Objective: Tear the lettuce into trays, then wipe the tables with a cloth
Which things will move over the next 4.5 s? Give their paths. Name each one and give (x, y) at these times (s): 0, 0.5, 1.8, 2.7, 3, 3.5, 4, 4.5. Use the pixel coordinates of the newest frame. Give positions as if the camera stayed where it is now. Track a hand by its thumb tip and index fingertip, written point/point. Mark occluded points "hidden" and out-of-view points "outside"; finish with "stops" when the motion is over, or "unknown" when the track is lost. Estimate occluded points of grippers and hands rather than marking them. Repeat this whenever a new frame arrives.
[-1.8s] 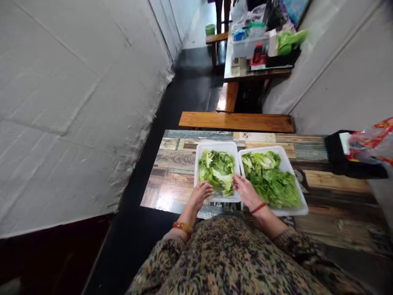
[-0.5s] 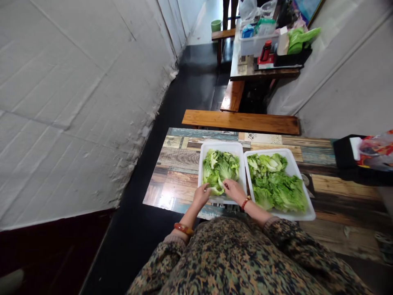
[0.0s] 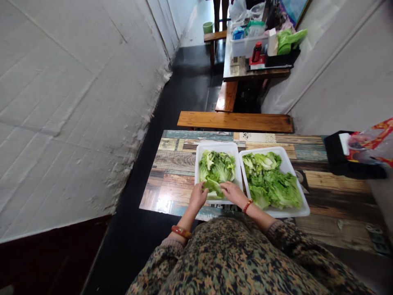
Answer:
bunch of green lettuce leaves: (213, 188) (216, 187) (206, 180) (210, 179) (209, 180) (202, 179) stops
right hand: (224, 189)/(220, 188) (224, 182)/(223, 178) (223, 175)/(223, 173) (224, 189)/(220, 187) (216, 200)/(211, 193) (226, 182)/(223, 178) (222, 176)/(225, 175) (226, 176)/(227, 176)

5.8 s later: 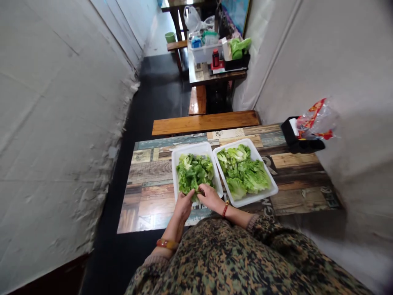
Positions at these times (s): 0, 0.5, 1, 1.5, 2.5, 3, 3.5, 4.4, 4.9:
bunch of green lettuce leaves: (193, 179) (213, 174) (241, 179) (239, 180) stops
left hand: (195, 189)/(193, 186) (218, 197)/(213, 178) (223, 195)/(222, 180) (217, 191)/(215, 180) (211, 187)/(207, 177) (210, 187)/(206, 177) (199, 187)/(197, 181) (181, 192)/(179, 191) (183, 192)/(183, 191)

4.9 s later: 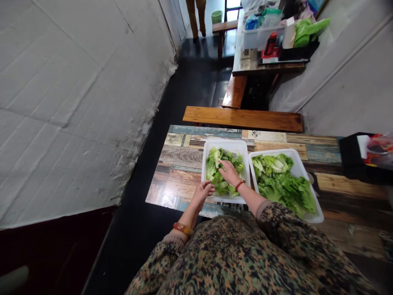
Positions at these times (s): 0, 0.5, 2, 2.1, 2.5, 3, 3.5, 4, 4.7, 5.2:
bunch of green lettuce leaves: hidden hidden (210, 180) (209, 179) (212, 181) (210, 176) (204, 179) (202, 178) (208, 176) (220, 171)
left hand: (213, 183)/(211, 182) (210, 182)/(210, 181) (213, 185)/(209, 182) (213, 185)/(209, 182) (216, 191)/(213, 187) (210, 185)/(205, 182) (209, 188)/(205, 183) (205, 189)/(200, 183) (210, 186)/(206, 181) (223, 183)/(221, 180)
right hand: (221, 170)/(218, 162) (230, 163)/(230, 157) (228, 169)/(224, 166) unknown

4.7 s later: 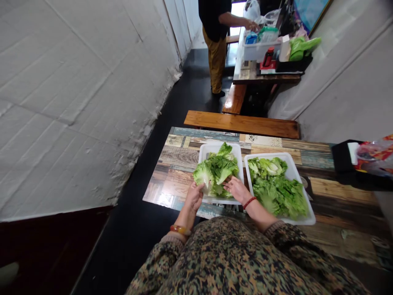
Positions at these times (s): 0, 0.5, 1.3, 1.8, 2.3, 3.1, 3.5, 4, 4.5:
bunch of green lettuce leaves: (204, 175) (216, 170) (224, 169) (209, 173) (197, 173) (206, 175) (215, 171) (212, 170) (208, 175)
left hand: (206, 184)/(203, 179) (219, 182)/(217, 178) (213, 175)/(212, 174) (212, 181)/(211, 179) (201, 181)/(198, 179) (209, 184)/(206, 180) (216, 183)/(217, 182) (213, 180)/(214, 179) (208, 182)/(206, 181)
right hand: (227, 181)/(227, 179) (223, 181)/(225, 181) (225, 176)/(227, 178) (213, 180)/(216, 182) (217, 188)/(215, 181) (232, 184)/(236, 186) (219, 190)/(212, 180) (216, 189)/(210, 187) (224, 152)/(224, 150)

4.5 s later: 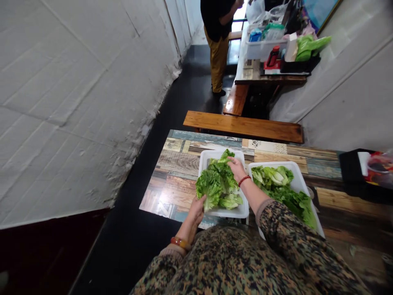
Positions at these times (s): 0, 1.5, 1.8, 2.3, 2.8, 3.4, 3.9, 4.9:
bunch of green lettuce leaves: (209, 186) (208, 191) (209, 191) (211, 190) (215, 186) (218, 187) (222, 185) (236, 184)
left hand: (209, 195)/(207, 193) (208, 198)/(206, 194) (209, 197)/(206, 193) (210, 197)/(207, 193) (215, 195)/(213, 191) (218, 196)/(214, 190) (219, 194)/(218, 190) (228, 190)/(228, 187)
right hand: (226, 160)/(226, 157) (221, 182)/(219, 178) (232, 184)/(231, 181) (227, 193)/(226, 194) (228, 197)/(227, 193) (225, 198)/(226, 198) (224, 196)/(226, 197) (232, 196)/(228, 197)

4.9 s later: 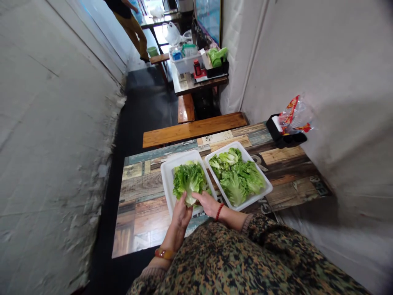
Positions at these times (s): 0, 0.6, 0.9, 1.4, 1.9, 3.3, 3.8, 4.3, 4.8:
bunch of green lettuce leaves: (189, 182) (208, 181) (240, 175) (236, 180) (238, 186) stops
left hand: (187, 190)/(188, 188) (204, 194)/(202, 192) (206, 192)/(206, 190) (206, 190)/(206, 189) (209, 188)/(209, 187) (202, 186)/(201, 186) (180, 193)/(182, 194) (179, 203)/(180, 203) (174, 204)/(176, 203)
right hand: (190, 193)/(189, 196) (211, 188)/(207, 190) (245, 184)/(243, 177) (241, 196)/(241, 183) (245, 200)/(242, 194) (223, 187)/(222, 178) (234, 190)/(231, 181) (194, 202)/(187, 198) (193, 180)/(195, 175)

